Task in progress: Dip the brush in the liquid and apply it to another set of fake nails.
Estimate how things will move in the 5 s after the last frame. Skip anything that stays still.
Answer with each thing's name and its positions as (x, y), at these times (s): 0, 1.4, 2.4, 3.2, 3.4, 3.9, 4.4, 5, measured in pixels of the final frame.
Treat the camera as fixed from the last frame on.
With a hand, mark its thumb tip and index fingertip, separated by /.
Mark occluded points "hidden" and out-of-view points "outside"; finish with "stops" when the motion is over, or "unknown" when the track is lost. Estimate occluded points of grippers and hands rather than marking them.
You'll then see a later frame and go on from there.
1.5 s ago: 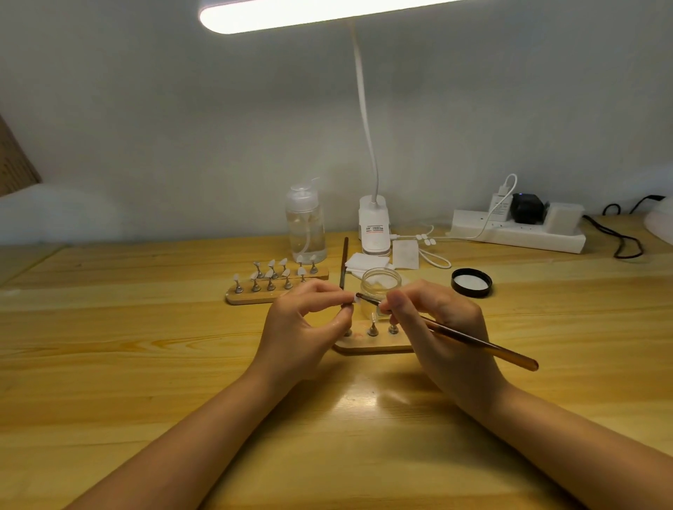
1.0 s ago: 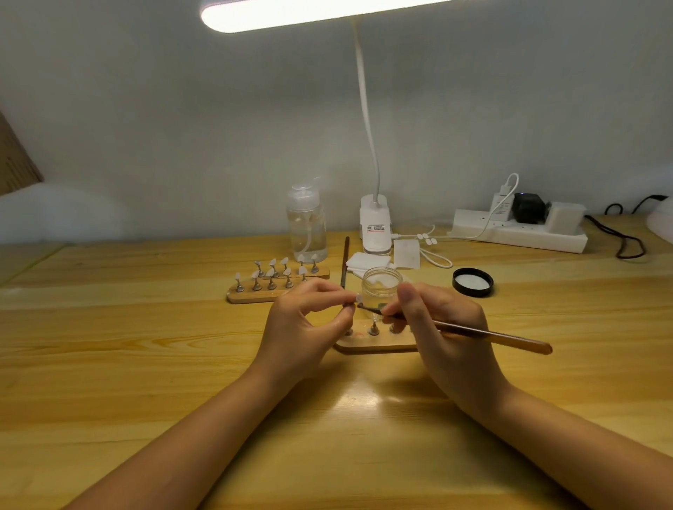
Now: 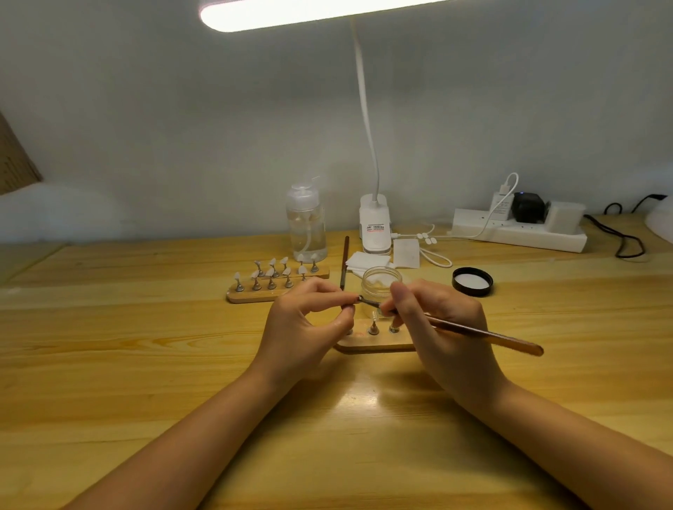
right hand: (396, 285)/(378, 304) (389, 295)/(374, 304) (399, 281)/(381, 298) (394, 285)/(380, 302) (410, 281)/(386, 302) (399, 286)/(380, 307) stops

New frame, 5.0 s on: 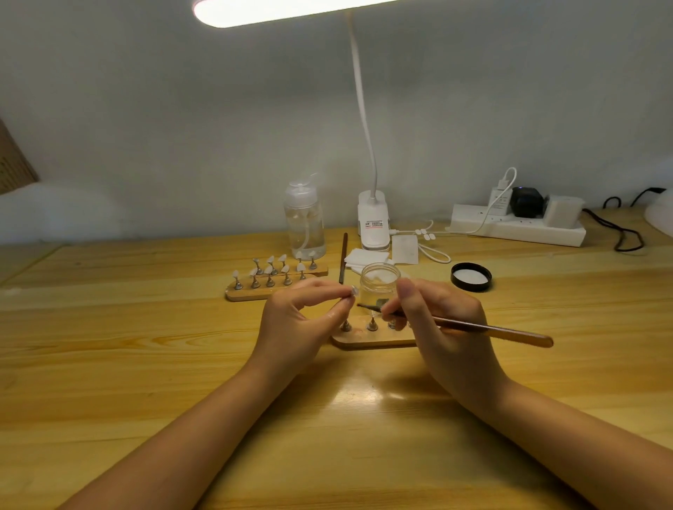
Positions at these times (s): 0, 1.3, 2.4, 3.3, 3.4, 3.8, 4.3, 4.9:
nail brush with copper-brown handle: (455, 324) (445, 322) (445, 321) (466, 323) (459, 319) (453, 321) (448, 321) (467, 316)
right hand: (401, 282)/(380, 304) (392, 284)/(379, 298) (397, 277)/(379, 295) (424, 272)/(394, 305) (418, 273)/(391, 296) (408, 274)/(382, 293) (405, 277)/(378, 298) (419, 266)/(390, 286)

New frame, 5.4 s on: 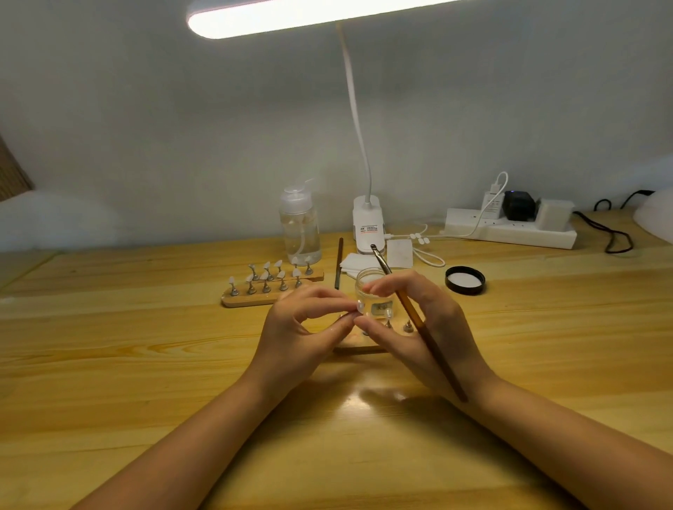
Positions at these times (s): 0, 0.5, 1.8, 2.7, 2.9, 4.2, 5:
nail brush with copper-brown handle: (419, 323) (424, 323) (507, 316) (495, 344) (514, 349) (497, 335) (471, 337)
oval wooden stand with fake nails: (376, 343) (376, 343) (385, 330) stops
small clear fake nail tip: (360, 307) (368, 304) (340, 319) (338, 318) (337, 318) (339, 319) (344, 316)
left hand: (360, 318)/(364, 294) (369, 325)/(369, 292) (369, 346)/(359, 311) (369, 345)/(358, 310) (368, 345)/(357, 310) (368, 345)/(358, 312) (372, 349)/(359, 312)
right hand: (352, 318)/(368, 286) (360, 310)/(374, 291) (462, 279)/(440, 284) (439, 299)/(426, 317) (455, 294)/(432, 327) (453, 286)/(423, 309) (427, 289)/(398, 314)

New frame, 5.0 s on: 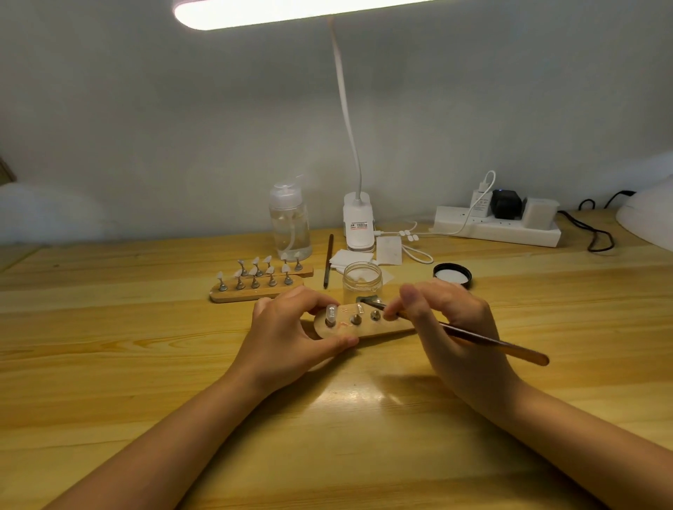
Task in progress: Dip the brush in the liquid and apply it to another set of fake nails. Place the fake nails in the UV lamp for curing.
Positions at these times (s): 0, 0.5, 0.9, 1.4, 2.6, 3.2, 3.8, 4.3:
nail brush with copper-brown handle: (453, 330) (452, 330) (440, 344) (440, 355) (449, 346) (427, 318) stops
oval wooden stand with fake nails: (370, 322) (369, 322) (369, 326) (364, 321) (369, 301) (403, 289) outside outside
small clear fake nail tip: (331, 311) (333, 313) (337, 316) (338, 315) (321, 294) (351, 280) (626, 190) outside
left hand: (358, 343)/(346, 307) (363, 345)/(348, 309) (369, 347)/(350, 311) (365, 342)/(347, 309) (362, 320)/(341, 290) (395, 307)/(374, 266) (665, 211)/(612, 182) (658, 233)/(658, 222)
right hand: (412, 284)/(384, 309) (411, 287)/(387, 313) (390, 298)/(371, 314) (385, 306)/(365, 328) (437, 328)/(415, 310) (464, 276)/(446, 287) outside outside

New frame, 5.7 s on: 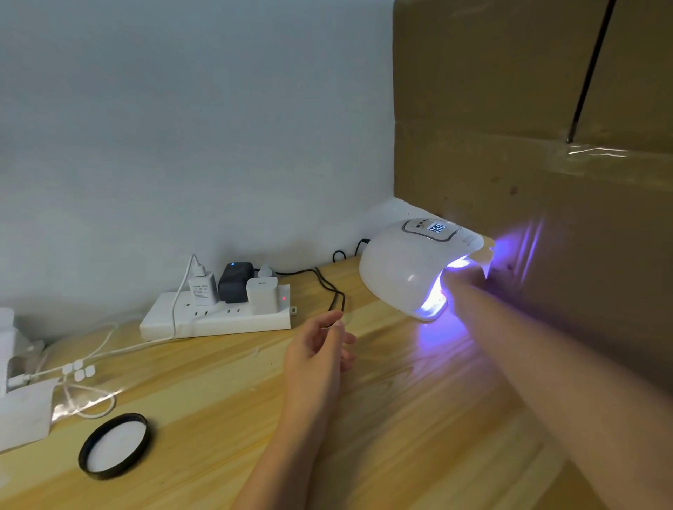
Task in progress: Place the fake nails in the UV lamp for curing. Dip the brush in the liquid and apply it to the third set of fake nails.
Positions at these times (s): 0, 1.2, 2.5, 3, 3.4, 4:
nail brush with copper-brown handle: outside outside outside (21, 440) (76, 449) outside
left hand: (336, 322)/(345, 310) (316, 319)/(331, 316) outside unknown
right hand: (457, 277)/(457, 273) (423, 227)/(416, 199) outside outside outside outside

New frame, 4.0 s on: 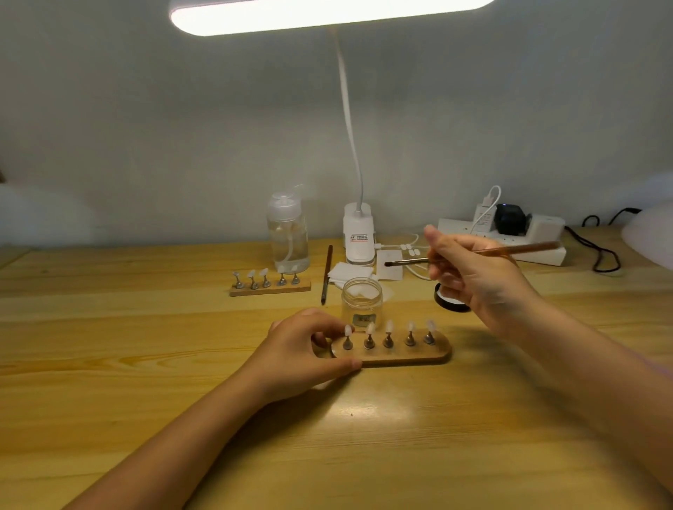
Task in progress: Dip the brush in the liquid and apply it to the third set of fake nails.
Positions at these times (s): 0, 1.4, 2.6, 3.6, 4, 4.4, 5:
nail brush with copper-brown handle: (473, 253) (431, 247) (427, 361) (427, 355) stops
oval wooden stand with fake nails: (390, 349) (365, 357) stops
small clear fake nail tip: (348, 330) (333, 332) stops
left hand: (362, 359)/(359, 326) (339, 347)/(342, 331) (335, 339)/(345, 329) (333, 338)/(346, 328) (334, 338)/(345, 328) (333, 338)/(344, 328) (336, 336)/(339, 329)
right hand: (426, 235)/(422, 257) (391, 231)/(408, 253) (369, 314)/(357, 333) (376, 311)/(354, 330) (373, 312)/(353, 330) (376, 314)/(355, 338) (379, 312)/(355, 328)

